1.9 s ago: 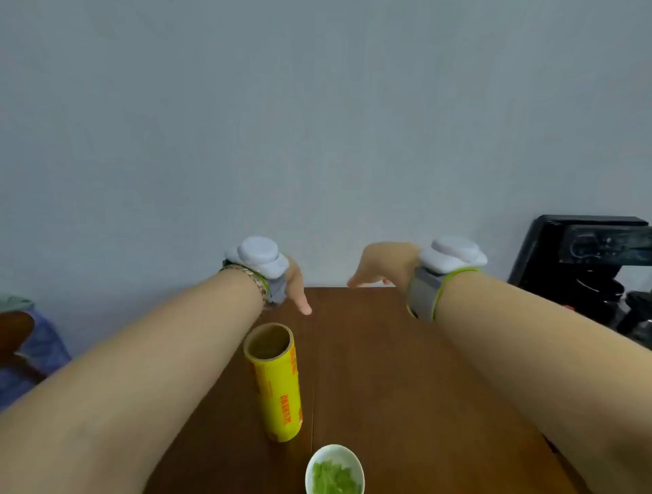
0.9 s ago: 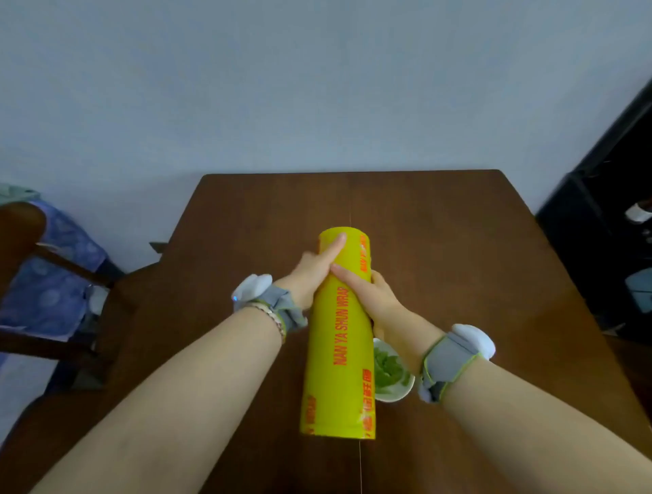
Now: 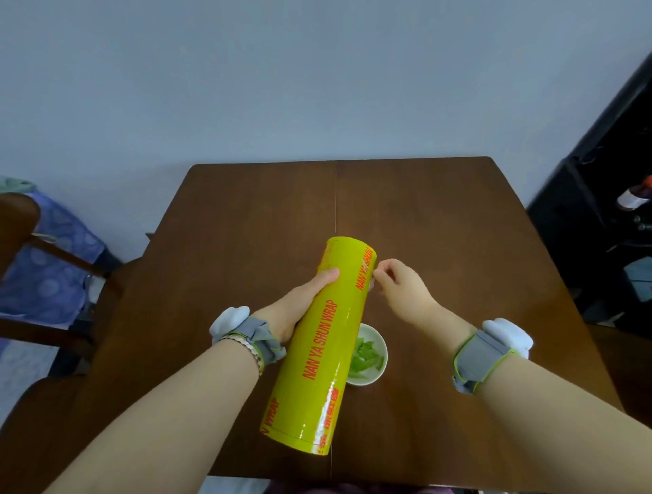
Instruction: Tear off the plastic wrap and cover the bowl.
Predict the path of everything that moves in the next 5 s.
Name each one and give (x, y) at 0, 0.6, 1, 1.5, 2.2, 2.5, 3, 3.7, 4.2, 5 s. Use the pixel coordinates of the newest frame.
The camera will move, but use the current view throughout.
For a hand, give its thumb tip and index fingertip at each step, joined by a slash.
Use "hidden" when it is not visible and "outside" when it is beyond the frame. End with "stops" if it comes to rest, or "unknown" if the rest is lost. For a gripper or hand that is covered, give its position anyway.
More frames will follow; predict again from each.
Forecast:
yellow roll of plastic wrap: (323, 343) (323, 348) (322, 334) (321, 323) (311, 317) (317, 314) (319, 295) (346, 308) (351, 336) (352, 339)
clear sheet of plastic wrap: hidden hidden hidden hidden hidden hidden (349, 274) (393, 326) (375, 369) (364, 368)
left hand: (339, 272)/(345, 294) (363, 287)/(337, 288) (353, 274)/(328, 277) (341, 260)/(317, 269) (306, 250)/(277, 270) (305, 241)/(300, 269) (316, 260)/(324, 268) (369, 271)/(326, 264) (382, 319)/(340, 263) (385, 325)/(346, 268)
right hand: (378, 271)/(376, 279) (355, 309)/(367, 311) (350, 291)/(361, 296) (336, 295)/(350, 310) (318, 320)/(345, 335) (326, 282)/(340, 310) (344, 287)/(357, 302) (417, 314)/(419, 337) (384, 368)/(383, 369) (366, 326)/(365, 329)

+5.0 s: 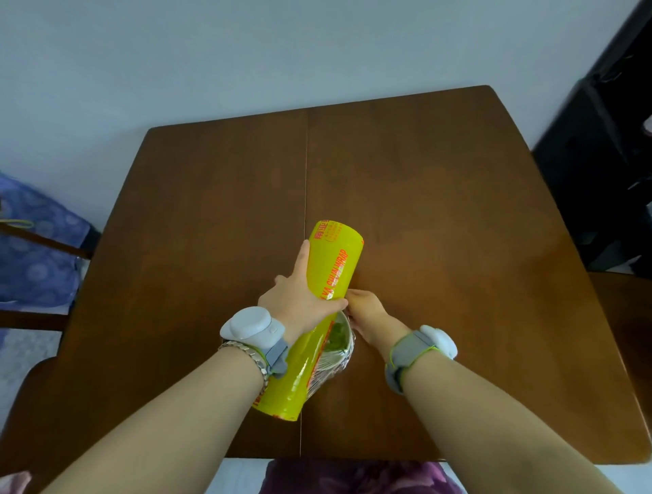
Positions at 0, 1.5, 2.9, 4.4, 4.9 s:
yellow roll of plastic wrap: (309, 318) (271, 352) stops
small white bowl of green vegetables: (332, 335) (354, 332) (353, 347) stops
clear sheet of plastic wrap: (333, 344) (339, 342) (331, 343) (321, 361) (322, 352)
left hand: (349, 298)/(304, 235) (299, 321)/(238, 282) (291, 273)/(292, 252) (287, 279)/(241, 266) (287, 279)/(241, 265)
right hand: (336, 298)/(332, 302) (376, 319)/(376, 318) (303, 282)/(297, 282) (289, 314)/(280, 320) (283, 336)/(289, 340)

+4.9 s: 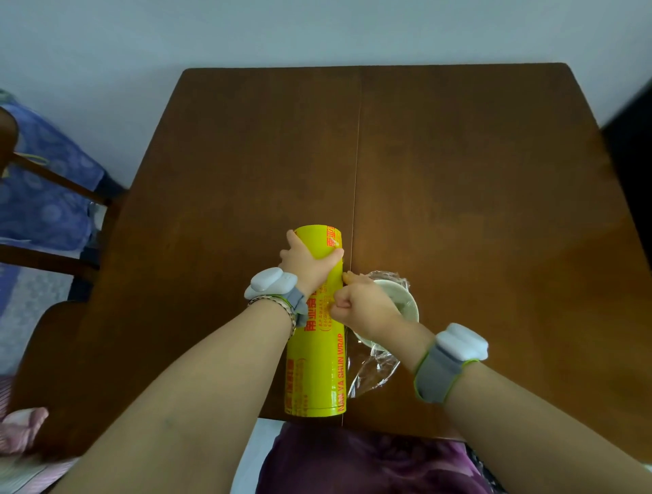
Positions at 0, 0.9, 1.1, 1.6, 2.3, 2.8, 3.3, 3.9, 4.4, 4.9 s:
yellow roll of plastic wrap: (316, 320) (317, 317) (318, 317) (322, 316) (321, 316) (322, 316) (322, 315) (322, 315) (324, 314) (299, 322)
clear sheet of plastic wrap: (380, 327) (384, 351) (386, 350) (391, 343) (395, 345) (401, 347) (398, 352) (400, 351) (410, 346) (410, 366)
left hand: (341, 248)/(289, 228) (336, 270)/(300, 233) (335, 271)/(299, 233) (337, 271)/(299, 234) (334, 269)/(295, 235) (338, 270)/(298, 235) (337, 269)/(298, 234) (337, 268)/(296, 236) (338, 267)/(294, 235) (298, 267)/(265, 263)
right hand: (335, 306)/(349, 311) (359, 315)/(339, 327) (324, 330)/(340, 313) (341, 333)/(355, 341) (347, 337)/(341, 335) (337, 371)/(341, 368) (379, 346)/(347, 353) (340, 371)/(343, 367) (384, 400)/(373, 391) (352, 359)/(348, 326)

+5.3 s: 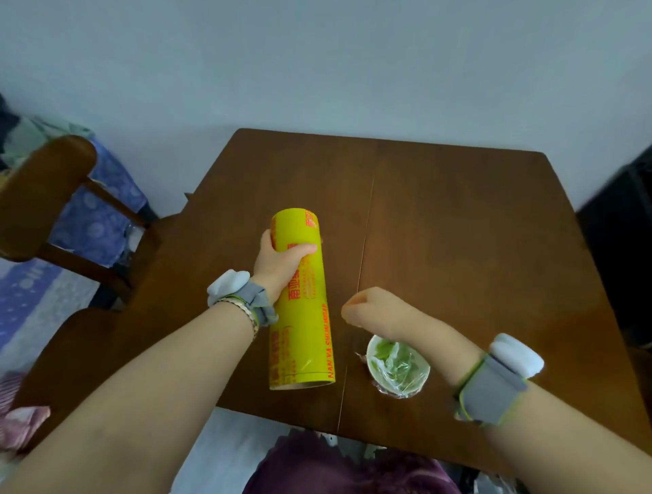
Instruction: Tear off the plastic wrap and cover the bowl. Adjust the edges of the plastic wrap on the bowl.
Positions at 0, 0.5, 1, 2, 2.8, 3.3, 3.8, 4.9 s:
yellow roll of plastic wrap: (300, 298) (333, 283) (305, 261) (310, 218) stops
small white bowl of green vegetables: (397, 365) (397, 365) (397, 365) (389, 341) (379, 337) (385, 319) (390, 313) (384, 318)
clear sheet of plastic wrap: (397, 365) (397, 365) (397, 365) (395, 333) (383, 329) (390, 311) (394, 304) (390, 301)
left hand: (314, 244)/(272, 230) (327, 198)/(316, 224) (333, 219)/(288, 195) (382, 336)/(378, 311) (344, 307)/(353, 295) (366, 303)/(359, 316) (367, 285)/(363, 297) (351, 291)/(352, 296)
right hand: (344, 314)/(351, 326) (310, 216)/(344, 224) (366, 217)/(355, 228) (411, 337)/(407, 318) (389, 320)/(390, 325) (397, 299)/(391, 310) (391, 300)/(392, 300) (398, 295)/(394, 304)

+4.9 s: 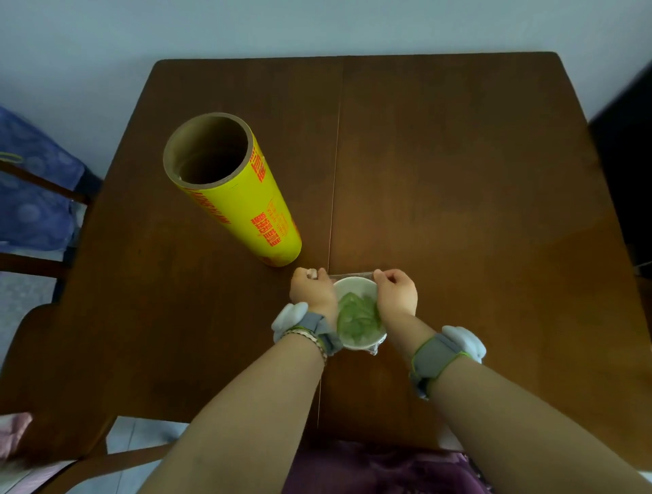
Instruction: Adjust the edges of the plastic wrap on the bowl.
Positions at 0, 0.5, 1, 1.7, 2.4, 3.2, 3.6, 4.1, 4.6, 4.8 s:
small white bowl of green vegetables: (358, 313) (364, 332) (364, 333) (361, 323) (365, 312) (360, 312) (361, 309) (359, 314) (361, 309) (356, 301)
clear sheet of plastic wrap: (358, 310) (365, 330) (368, 329) (363, 323) (366, 312) (371, 311) (364, 307) (365, 315) (365, 312) (364, 304)
left hand: (320, 272)/(319, 280) (394, 350)/(347, 274) (387, 365)/(353, 280) (383, 360)/(374, 273) (387, 345)/(365, 269) (370, 349)/(376, 271) (394, 336)/(356, 267) (365, 358)/(379, 271) (372, 350)/(369, 267) (387, 334)/(348, 257)
right hand: (376, 271)/(372, 284) (371, 281)/(369, 302) (391, 280)/(392, 297) (387, 303)/(389, 321) (384, 288)/(391, 299) (405, 283)/(397, 299) (389, 274)/(385, 298) (401, 293)/(395, 301) (396, 287)/(390, 294) (393, 274)/(392, 294)

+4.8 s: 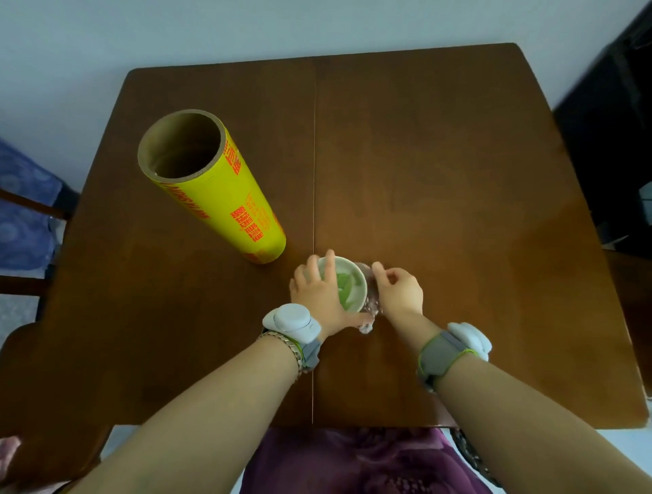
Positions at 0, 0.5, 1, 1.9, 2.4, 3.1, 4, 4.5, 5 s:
small white bowl of green vegetables: (339, 287) (340, 289) (346, 292) (340, 269) (344, 251) (328, 206) (330, 227) (333, 225) (325, 213)
clear sheet of plastic wrap: (347, 290) (347, 289) (349, 293) (338, 267) (342, 250) (330, 205) (327, 227) (333, 224) (325, 212)
left hand: (373, 320)/(331, 248) (350, 332)/(353, 251) (367, 330)/(349, 254) (292, 210)/(328, 233) (294, 186)/(329, 223) (281, 172)/(341, 193) (288, 180)/(347, 202) (315, 165)/(325, 211) (281, 181)/(325, 200)
right hand: (376, 261)/(376, 281) (384, 276)/(375, 287) (386, 272)/(382, 285) (366, 234)/(369, 254) (359, 254)/(349, 245) (364, 188)/(349, 212) (354, 218)/(350, 222) (373, 200)/(343, 220) (369, 183)/(355, 223)

